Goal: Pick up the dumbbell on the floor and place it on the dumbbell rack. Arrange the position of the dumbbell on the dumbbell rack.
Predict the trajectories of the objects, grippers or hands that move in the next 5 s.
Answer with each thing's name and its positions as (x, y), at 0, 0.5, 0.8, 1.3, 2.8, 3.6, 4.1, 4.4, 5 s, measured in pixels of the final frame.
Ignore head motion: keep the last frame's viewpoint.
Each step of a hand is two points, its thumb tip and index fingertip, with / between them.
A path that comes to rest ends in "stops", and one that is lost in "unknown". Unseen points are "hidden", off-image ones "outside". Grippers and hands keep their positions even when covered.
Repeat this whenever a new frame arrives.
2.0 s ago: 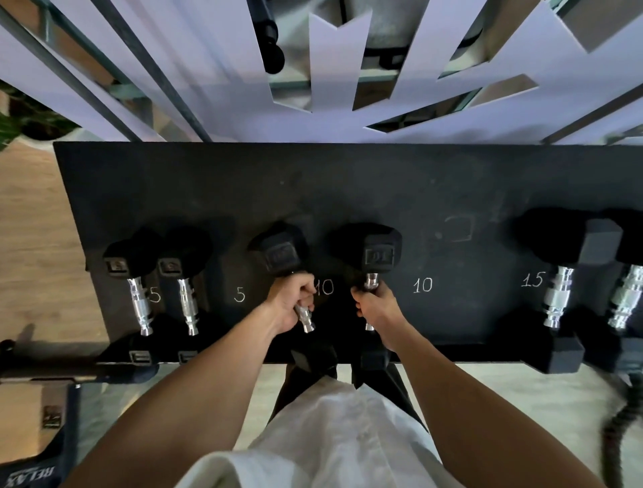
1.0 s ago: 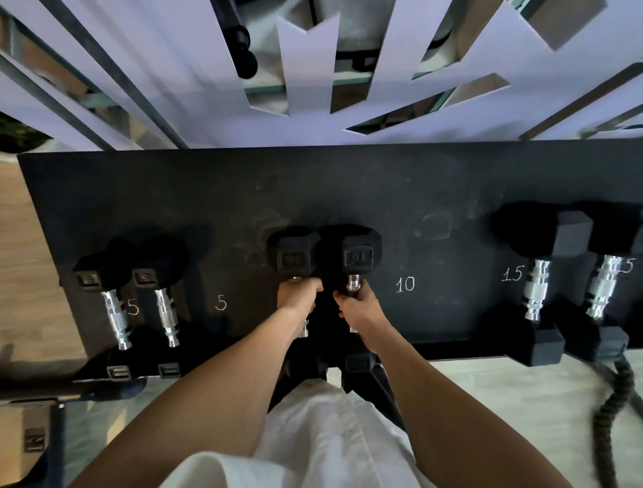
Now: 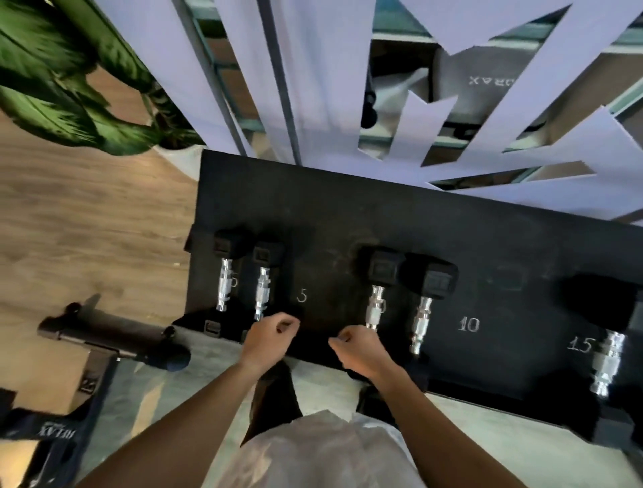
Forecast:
small black hex dumbbell marked 5: (224, 285) (221, 284) (221, 283) (219, 281) (240, 417) hidden hidden hidden hidden
black hex dumbbell marked 15: (608, 362) (608, 362) (608, 362) (608, 362) (608, 362) (608, 362) (608, 362) (608, 362) (591, 362)
left hand: (299, 324)/(302, 326) (230, 275)/(231, 268) (237, 271)/(240, 274) (240, 272)/(242, 273) outside outside outside outside (642, 344)/(587, 331)
right hand: (333, 341)/(337, 353) (257, 283)/(271, 280) (259, 279)/(262, 281) (259, 279)/(265, 280) outside outside outside outside outside

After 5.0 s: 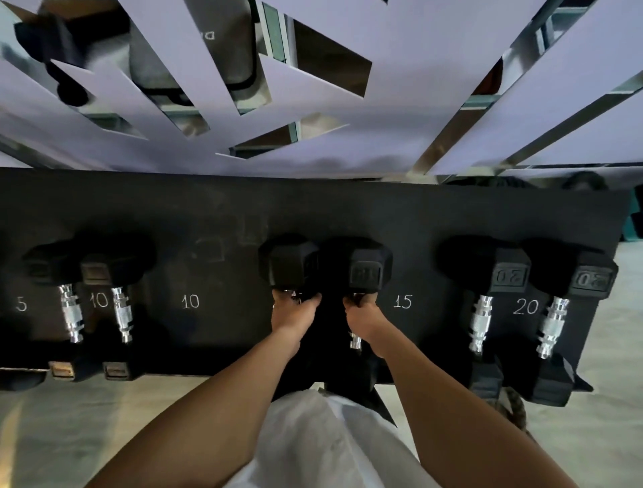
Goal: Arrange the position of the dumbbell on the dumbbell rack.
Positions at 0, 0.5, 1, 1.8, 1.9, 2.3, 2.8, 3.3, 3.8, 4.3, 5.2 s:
large black hex dumbbell marked 20: (481, 323) (481, 323) (481, 323) (481, 323) (481, 323) (481, 323) (481, 323) (481, 323) (483, 324) (459, 319) (476, 321)
left hand: (320, 292)/(293, 287) (326, 298)/(312, 300) (309, 299)/(296, 282) (328, 327)/(320, 341) (351, 336)/(343, 346) (469, 406)/(458, 411) (500, 400)/(488, 399) (511, 370)/(498, 370) (513, 328)/(480, 313) (493, 291)/(460, 284) (503, 294)/(481, 287)
right hand: (346, 300)/(365, 290) (348, 299)/(367, 289) (333, 297)/(334, 291) (364, 327)/(371, 319) (381, 340)/(383, 331) (506, 400)/(500, 398) (554, 400)/(544, 397) (575, 386)/(569, 382) (595, 362)/(588, 355) (586, 359)/(582, 353) (546, 314)/(556, 312)

